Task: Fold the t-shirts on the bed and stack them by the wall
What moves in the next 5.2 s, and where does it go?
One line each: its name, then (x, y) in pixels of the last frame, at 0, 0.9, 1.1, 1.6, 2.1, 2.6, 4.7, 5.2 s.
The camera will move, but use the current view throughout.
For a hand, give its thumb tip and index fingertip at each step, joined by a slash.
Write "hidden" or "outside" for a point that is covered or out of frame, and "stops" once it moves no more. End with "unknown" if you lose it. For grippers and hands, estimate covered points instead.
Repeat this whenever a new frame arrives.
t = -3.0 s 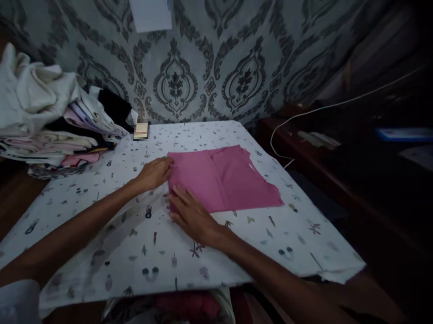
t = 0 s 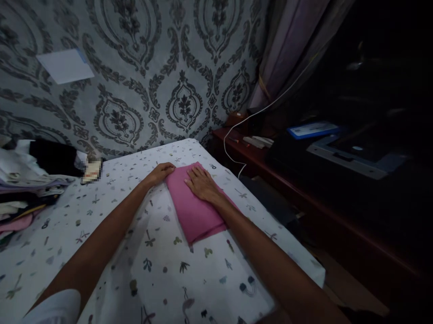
pink t-shirt: (196, 202) (194, 201) (195, 201) (194, 201) (199, 202) (163, 212) (170, 146) (170, 145)
black t-shirt: (54, 157) (54, 157) (54, 157) (54, 157) (54, 157) (54, 157) (54, 157) (63, 159)
left hand: (176, 169)/(176, 172) (180, 261)/(197, 246) (184, 253)/(192, 243) unknown
right hand: (185, 179)/(187, 170) (185, 180)/(187, 171) (185, 180)/(188, 171) (187, 178)/(188, 171) (190, 170)/(189, 165) (191, 181)/(193, 181) unknown

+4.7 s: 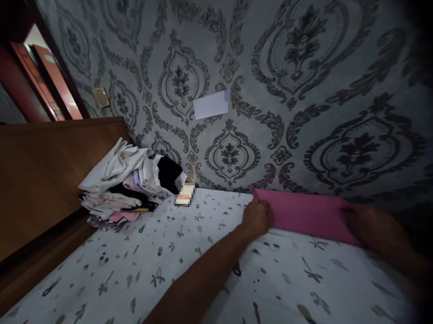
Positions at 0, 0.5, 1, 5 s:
left hand: (269, 209)/(268, 206) (168, 166)/(165, 158) (163, 164)/(162, 161) outside

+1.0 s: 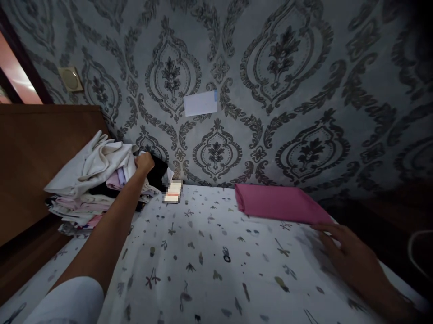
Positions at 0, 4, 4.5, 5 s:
black t-shirt: (156, 172) hidden hidden outside
left hand: (150, 162)/(148, 158) outside outside unknown
right hand: (317, 232)/(310, 229) outside outside unknown

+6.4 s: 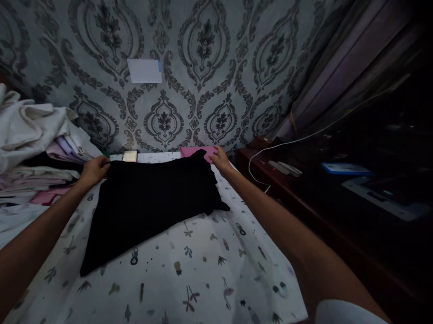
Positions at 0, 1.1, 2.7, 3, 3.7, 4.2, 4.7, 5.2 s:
black t-shirt: (154, 202) (173, 242) (168, 231) (167, 235) (170, 234) (172, 233) (176, 231) (169, 238)
left hand: (111, 165)/(111, 164) (77, 304)/(82, 310) (122, 213)/(125, 200) (118, 215)/(117, 202) (135, 213)/(139, 199) (138, 197)/(139, 186) (126, 187)/(126, 178) (111, 196)/(113, 197)
right hand: (211, 156)/(210, 147) (251, 242)/(249, 231) (244, 226)/(247, 213) (254, 249)/(255, 247) (213, 227)/(208, 212) (199, 188)/(198, 180) (207, 171)/(208, 167) (226, 187)/(225, 187)

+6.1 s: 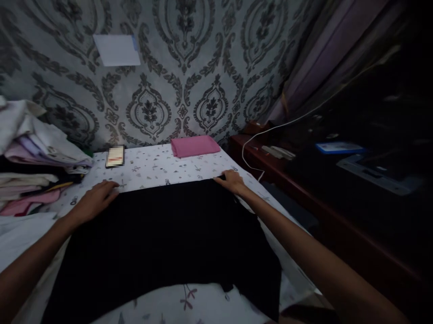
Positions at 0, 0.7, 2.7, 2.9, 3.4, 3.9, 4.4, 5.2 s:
black t-shirt: (169, 236) (172, 236) (154, 218) (163, 216) (170, 213) (172, 213) (177, 211) (153, 219)
left hand: (118, 193)/(117, 189) (114, 192)/(108, 193) (85, 250)/(92, 239) (86, 240)/(90, 229) (112, 231)/(117, 211) (113, 229)/(102, 209) (139, 209)/(133, 191) (93, 206)/(96, 195)
right hand: (216, 176)/(221, 173) (214, 171)/(217, 168) (233, 206)/(235, 199) (231, 205)/(236, 202) (213, 196)/(214, 185) (198, 190)/(200, 180) (198, 190)/(199, 180) (230, 194)/(236, 195)

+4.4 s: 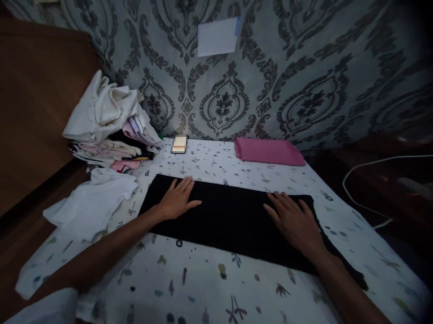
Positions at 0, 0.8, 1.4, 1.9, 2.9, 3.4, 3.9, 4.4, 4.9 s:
black t-shirt: (233, 218) (206, 215) (202, 213) (213, 217) (204, 216) (203, 215) (194, 215) (178, 210) (178, 211)
left hand: (197, 201)/(193, 182) (160, 183)/(162, 174) (319, 195)/(311, 195) (254, 182)/(260, 177) (225, 185)/(231, 181) (250, 192)/(255, 179) (230, 185)/(240, 188) (184, 185)/(195, 186) (204, 185)/(203, 184)
right hand: (267, 206)/(267, 193) (319, 231)/(327, 235) (338, 257)/(348, 259) (282, 239)/(284, 237) (229, 247)/(229, 236) (263, 248)/(271, 230) (258, 248)/(262, 252) (191, 250)/(181, 240) (207, 246)/(207, 230)

